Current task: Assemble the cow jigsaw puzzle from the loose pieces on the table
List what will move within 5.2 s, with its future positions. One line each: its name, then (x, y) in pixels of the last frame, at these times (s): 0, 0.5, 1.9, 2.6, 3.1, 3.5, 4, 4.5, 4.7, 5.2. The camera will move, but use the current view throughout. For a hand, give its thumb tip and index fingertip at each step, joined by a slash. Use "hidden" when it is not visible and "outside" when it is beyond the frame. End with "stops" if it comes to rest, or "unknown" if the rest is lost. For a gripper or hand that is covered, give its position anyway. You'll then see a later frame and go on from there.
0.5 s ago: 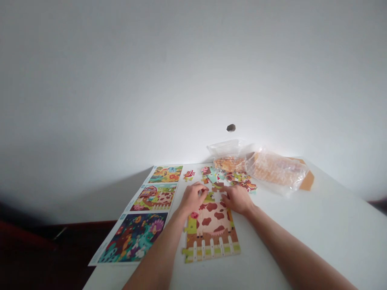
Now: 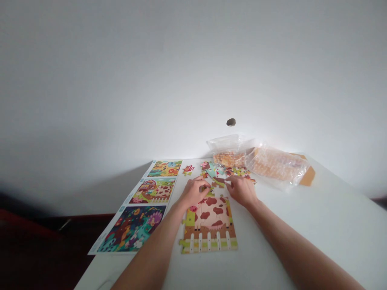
left hand: (208, 189)/(211, 189) (208, 188)/(211, 190) (213, 188)/(214, 176) (209, 183)/(209, 184) (209, 184)/(209, 186) (208, 183)/(209, 185) (204, 188)/(213, 187) (203, 192)/(212, 189) (205, 192)/(214, 189) (194, 180)/(200, 176)
right hand: (230, 184)/(226, 182) (234, 180)/(234, 173) (220, 191)/(217, 181) (221, 185)/(217, 178) (224, 181)/(219, 177) (223, 184)/(217, 179) (226, 185)/(219, 182) (223, 189)/(220, 191) (222, 190)/(220, 191) (227, 186)/(221, 184)

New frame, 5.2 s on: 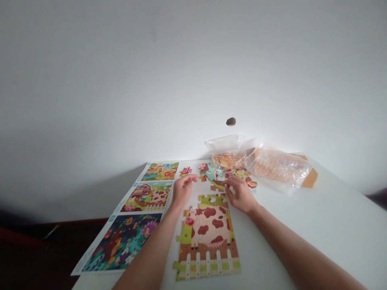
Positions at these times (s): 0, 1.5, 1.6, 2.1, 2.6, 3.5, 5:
left hand: (192, 184)/(198, 179) (201, 194)/(209, 196) (201, 194)/(210, 197) (205, 192)/(212, 193) (202, 189)/(209, 187) (204, 191)/(211, 187) (203, 188)/(206, 182)
right hand: (228, 190)/(221, 187) (227, 197)/(220, 197) (226, 195)/(220, 195) (220, 198)/(215, 190) (221, 198)/(216, 191) (224, 197)/(218, 192) (232, 183)/(231, 178)

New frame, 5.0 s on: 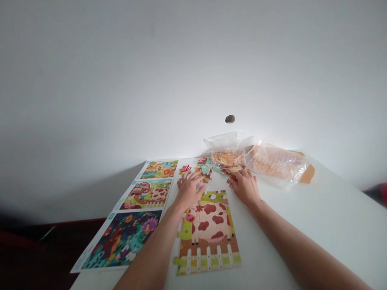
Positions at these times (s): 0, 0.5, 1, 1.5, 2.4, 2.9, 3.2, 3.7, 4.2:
orange puzzle box: (281, 164) (281, 164) (281, 164) (281, 164) (281, 164) (281, 164) (281, 164) (279, 163) (278, 156)
empty clear plastic bag: (277, 164) (277, 164) (277, 164) (277, 164) (277, 164) (277, 164) (277, 164) (277, 163) (287, 156)
left hand: (203, 185)/(206, 179) (204, 187)/(206, 180) (213, 199)/(216, 193) (214, 200)/(217, 193) (212, 195)/(215, 188) (211, 190)/(213, 184) (210, 191)/(211, 183) (205, 186)/(206, 180) (205, 185)/(207, 180)
right hand: (231, 180)/(230, 175) (230, 182)/(233, 170) (234, 180)/(236, 175) (227, 185)/(232, 174) (228, 187)/(222, 180) (235, 186)/(227, 176) (223, 192)/(216, 181) (240, 176)/(239, 167) (259, 171)/(268, 159)

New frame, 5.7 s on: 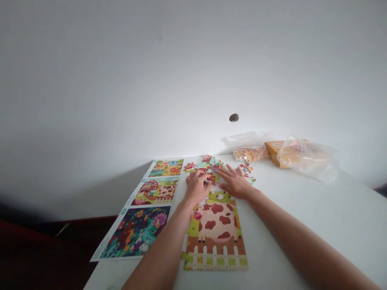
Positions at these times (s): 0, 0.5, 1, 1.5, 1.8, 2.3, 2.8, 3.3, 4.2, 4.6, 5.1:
teal striped puzzle piece: hidden (223, 171) (222, 171) (222, 171) (222, 171) (222, 171) (222, 172) (223, 173) (230, 171) (215, 177) (197, 171)
left hand: (208, 182)/(211, 177) (208, 182)/(212, 177) (208, 182)/(211, 177) (209, 183)/(214, 179) (209, 182)/(213, 178) (207, 182)/(210, 176) (206, 182)/(211, 177) (207, 181)/(212, 175) (206, 180)/(212, 176) (209, 179)/(210, 171) (194, 174)/(193, 169)
right hand: (221, 184)/(216, 172) (225, 178)/(225, 169) (236, 169)/(230, 160) (231, 173)/(230, 167) (227, 176)/(225, 169) (232, 179)/(227, 171) (232, 177)/(227, 174) (225, 179)/(223, 176) (231, 170)/(229, 167) (220, 190)/(217, 173) (219, 209)/(207, 203)

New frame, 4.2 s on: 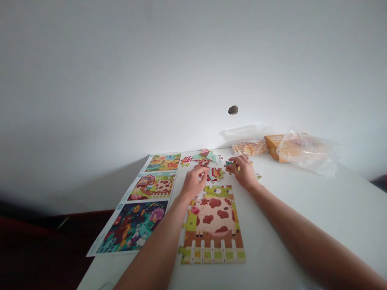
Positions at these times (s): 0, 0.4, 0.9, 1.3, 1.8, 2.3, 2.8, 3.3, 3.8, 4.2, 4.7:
partly assembled cow puzzle: (215, 221) (215, 221) (216, 223) (229, 225) (232, 229) stops
teal striped puzzle piece: (230, 165) (214, 171) (196, 166) (195, 167) (187, 166) stops
red barn puzzle piece: (215, 174) (215, 174) (215, 174) (215, 174) (217, 173) (219, 176) (232, 168) hidden hidden hidden hidden
green and reddish-brown puzzle piece: hidden hidden hidden hidden hidden hidden (219, 181) (218, 179) (219, 178) (222, 182) (228, 175)
left hand: (205, 174)/(211, 171) (208, 173)/(209, 165) (193, 169)/(192, 164) (191, 169)/(190, 164) (189, 171)/(186, 162) (216, 186)/(216, 169) (215, 184)/(216, 170) (216, 186)/(216, 170) (213, 182)/(217, 168) (211, 180)/(216, 172) (213, 178)/(216, 175)
right hand: (231, 164)/(228, 161) (219, 184)/(216, 167) (218, 202)/(206, 197) (226, 209)/(216, 211) (220, 185)/(217, 177) (220, 182)/(216, 170) (229, 171)/(227, 159) (224, 180)/(217, 170) (223, 177)/(224, 173) (227, 180)/(222, 175) (234, 175)/(232, 173)

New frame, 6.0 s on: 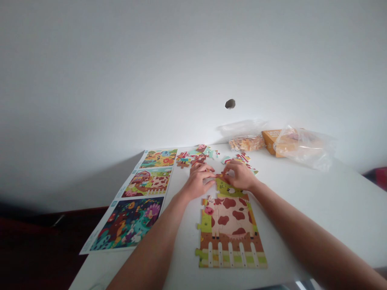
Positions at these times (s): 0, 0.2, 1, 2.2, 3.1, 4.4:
green and reddish-brown puzzle piece: (223, 181) (223, 181) (222, 181) (222, 180) (215, 179) (210, 183)
left hand: (215, 182)/(217, 180) (212, 179)/(216, 177) (208, 174)/(213, 175) (219, 191)/(217, 174) (214, 175)/(216, 173) (208, 175)/(209, 180)
right hand: (227, 175)/(225, 175) (230, 173)/(224, 167) (230, 175)/(224, 176) (223, 181)/(224, 172) (222, 173)/(219, 171) (228, 173)/(227, 174)

